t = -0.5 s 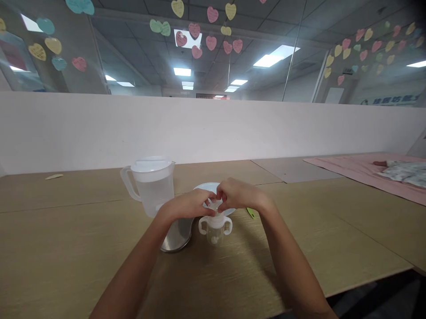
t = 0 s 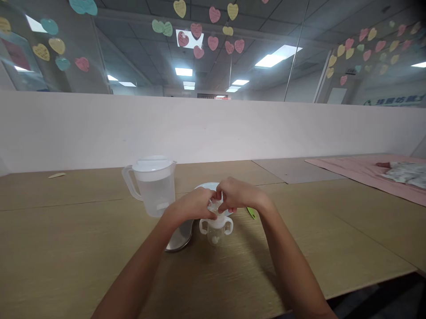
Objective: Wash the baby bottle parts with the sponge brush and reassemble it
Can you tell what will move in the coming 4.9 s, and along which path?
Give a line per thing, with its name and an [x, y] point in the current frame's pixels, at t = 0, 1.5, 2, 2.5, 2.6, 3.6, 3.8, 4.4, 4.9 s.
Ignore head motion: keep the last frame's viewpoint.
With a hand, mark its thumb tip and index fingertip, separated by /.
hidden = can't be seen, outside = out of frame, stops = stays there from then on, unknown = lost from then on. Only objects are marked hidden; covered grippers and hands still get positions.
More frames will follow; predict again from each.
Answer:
clear bottle cap: [215, 206] [217, 209] [217, 209] [218, 208] [218, 208] [219, 206] [224, 196] hidden hidden
left hand: [217, 219]/[220, 206] [204, 227]/[211, 190] [213, 233]/[216, 217] [213, 232]/[219, 218] [214, 232]/[218, 218] [213, 233]/[216, 218] [213, 235]/[216, 217] [214, 235]/[215, 216] [213, 236]/[220, 217]
right hand: [221, 214]/[219, 207] [229, 198]/[228, 187] [213, 213]/[214, 206] [213, 212]/[219, 210] [213, 212]/[219, 210] [216, 209]/[216, 203] [229, 203]/[222, 189] [223, 213]/[218, 202] [213, 205]/[226, 208]

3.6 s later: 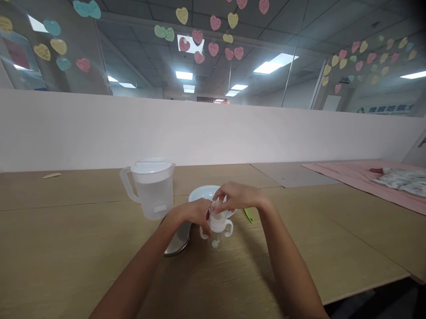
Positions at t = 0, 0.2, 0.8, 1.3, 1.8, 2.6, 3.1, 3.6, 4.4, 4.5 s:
clear bottle cap: [218, 209] [223, 200] hidden hidden hidden hidden hidden hidden hidden hidden
white screw collar ring: [217, 222] [217, 222] [217, 222] [217, 222] [214, 222] [215, 222] [214, 221] [215, 193] [230, 183] [232, 182]
silicone bottle nipple: [217, 213] [217, 213] [217, 213] [217, 213] [216, 213] [215, 212] [214, 212] [219, 185] [234, 176] [236, 175]
weighted bottle straw: [215, 241] [215, 241] [215, 241] [215, 241] [215, 241] [215, 241] [215, 241] [212, 222] [214, 202] [215, 196]
left hand: [212, 237]/[215, 222] [212, 238]/[214, 221] [212, 238]/[213, 220] [211, 240]/[219, 221] [209, 239]/[220, 223] [208, 239]/[215, 224] [210, 241]/[217, 224] [210, 235]/[219, 207] [218, 202]/[222, 195] [217, 195]/[221, 188]
right hand: [215, 212]/[215, 206] [228, 207]/[221, 193] [221, 216]/[216, 205] [212, 208]/[224, 212] [217, 216]/[216, 216] [220, 201]/[214, 209] [221, 208]/[215, 213] [229, 182]/[223, 182] [243, 171]/[237, 172] [244, 171]/[239, 171]

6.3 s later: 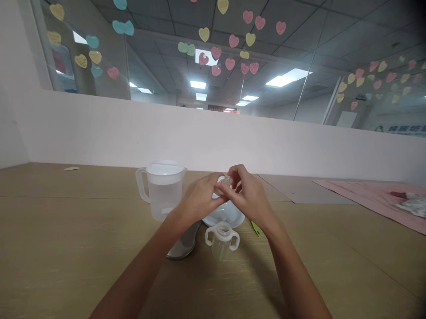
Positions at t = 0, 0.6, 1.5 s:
silicone bottle nipple: [226, 181] [233, 186] hidden
left hand: [232, 192]/[230, 184] [242, 200]/[239, 184] [213, 217]/[208, 214]
right hand: [220, 183]/[228, 179] [234, 174]/[225, 183] [230, 216]/[232, 210]

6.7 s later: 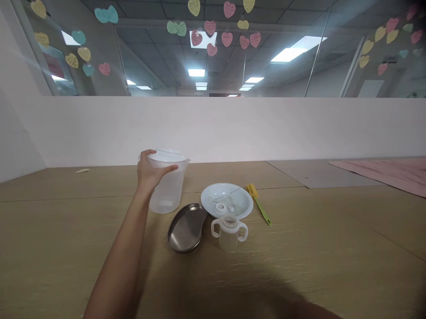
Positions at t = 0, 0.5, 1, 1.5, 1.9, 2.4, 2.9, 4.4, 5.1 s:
weighted bottle straw: [228, 203] [228, 203] [228, 203] [224, 194] [221, 188] [215, 175] [212, 172] hidden hidden
yellow sponge brush with green handle: [258, 202] [258, 202] [258, 202] [254, 196] [260, 194] [252, 175] [247, 180] [237, 192] [239, 188]
left hand: [176, 166]/[155, 152] [176, 170]/[153, 159] [190, 164]/[170, 139] [225, 202]/[219, 206] [225, 194]/[224, 193] [219, 177]/[218, 173] [218, 174]/[219, 171] unknown

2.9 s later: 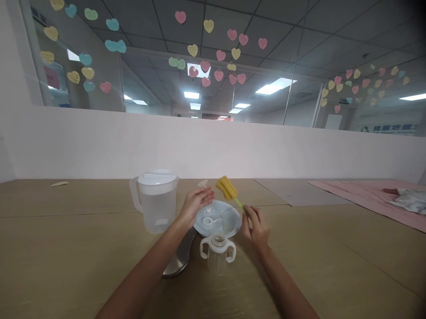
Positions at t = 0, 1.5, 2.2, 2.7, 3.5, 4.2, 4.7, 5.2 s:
clear bottle cap: hidden hidden hidden [208, 202] [209, 209] [181, 235] hidden hidden
weighted bottle straw: [204, 190] hidden hidden hidden hidden hidden hidden [166, 249]
yellow sponge brush with green handle: [236, 198] [227, 210] [229, 206] [230, 205] [234, 211] [232, 207] stops
right hand: [245, 215]/[242, 207] [242, 219]/[239, 216] [242, 217]/[238, 212] [244, 218]/[239, 213] [246, 221]/[242, 215] stops

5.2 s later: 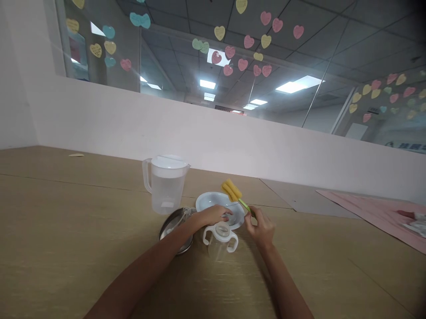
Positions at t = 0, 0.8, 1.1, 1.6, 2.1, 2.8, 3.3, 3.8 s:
white screw collar ring: [210, 212] [210, 212] [210, 212] [210, 212] [210, 212] [216, 204] [222, 198] [215, 182]
silicone bottle nipple: hidden [228, 192] [211, 183] [190, 208] hidden hidden hidden hidden
left hand: [229, 219]/[233, 217] [227, 190]/[224, 179] [209, 182]/[213, 176] [185, 209]/[191, 211] [193, 222]/[191, 219] [216, 217]/[206, 216] [222, 205]/[222, 204] [217, 190]/[214, 188]

